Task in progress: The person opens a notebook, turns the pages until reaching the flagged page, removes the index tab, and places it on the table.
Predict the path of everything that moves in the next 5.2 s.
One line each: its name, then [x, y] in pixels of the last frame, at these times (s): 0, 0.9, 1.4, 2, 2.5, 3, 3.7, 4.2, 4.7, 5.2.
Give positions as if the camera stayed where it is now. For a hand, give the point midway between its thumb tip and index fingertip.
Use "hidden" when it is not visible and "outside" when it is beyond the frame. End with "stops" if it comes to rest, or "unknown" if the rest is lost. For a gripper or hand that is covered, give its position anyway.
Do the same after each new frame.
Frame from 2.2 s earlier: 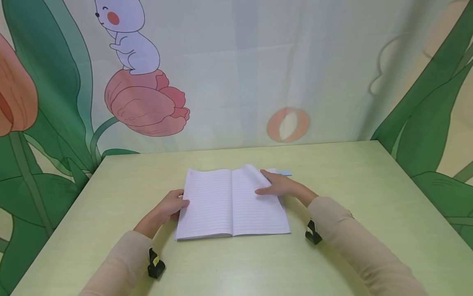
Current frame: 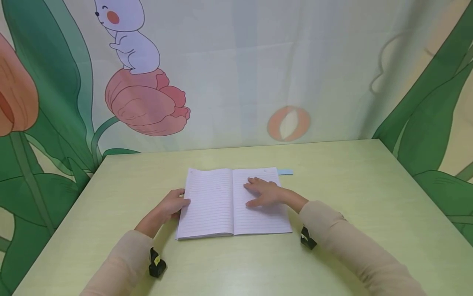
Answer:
right hand: [245, 190] [266, 175] [261, 175] [241, 180] [230, 191] [226, 202] [227, 203] [241, 193] [256, 181] [266, 174]

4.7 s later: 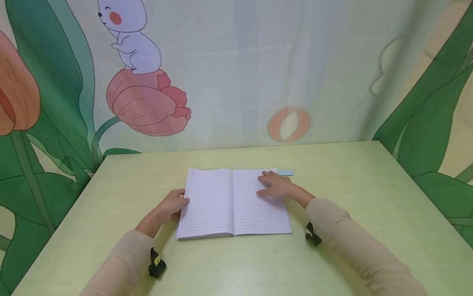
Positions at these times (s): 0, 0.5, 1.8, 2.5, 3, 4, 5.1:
right hand: [256, 182] [266, 175] [263, 176] [243, 184] [237, 186] [227, 206] [238, 196]

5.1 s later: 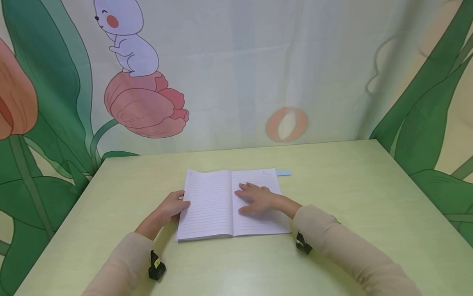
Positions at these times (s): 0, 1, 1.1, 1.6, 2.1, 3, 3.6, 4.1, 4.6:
right hand: [237, 196] [256, 180] [258, 179] [262, 177] unknown

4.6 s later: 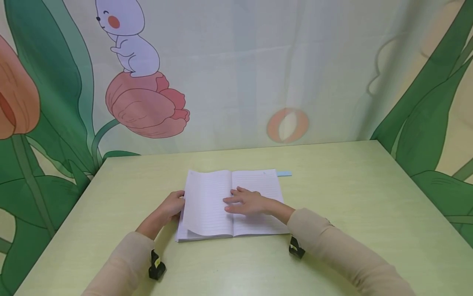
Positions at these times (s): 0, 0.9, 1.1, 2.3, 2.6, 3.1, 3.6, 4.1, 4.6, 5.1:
right hand: [226, 200] [229, 201] [233, 198] [258, 179] [263, 177] [264, 176] [262, 176] [246, 178] [238, 187] [226, 195]

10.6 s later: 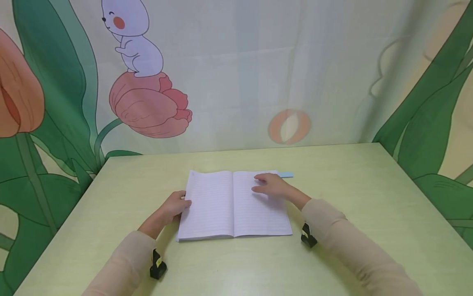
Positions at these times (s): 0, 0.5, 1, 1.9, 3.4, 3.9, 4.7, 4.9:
right hand: [253, 180] [264, 177] [267, 177] [254, 177] [232, 204] [252, 186] [262, 179] [259, 174]

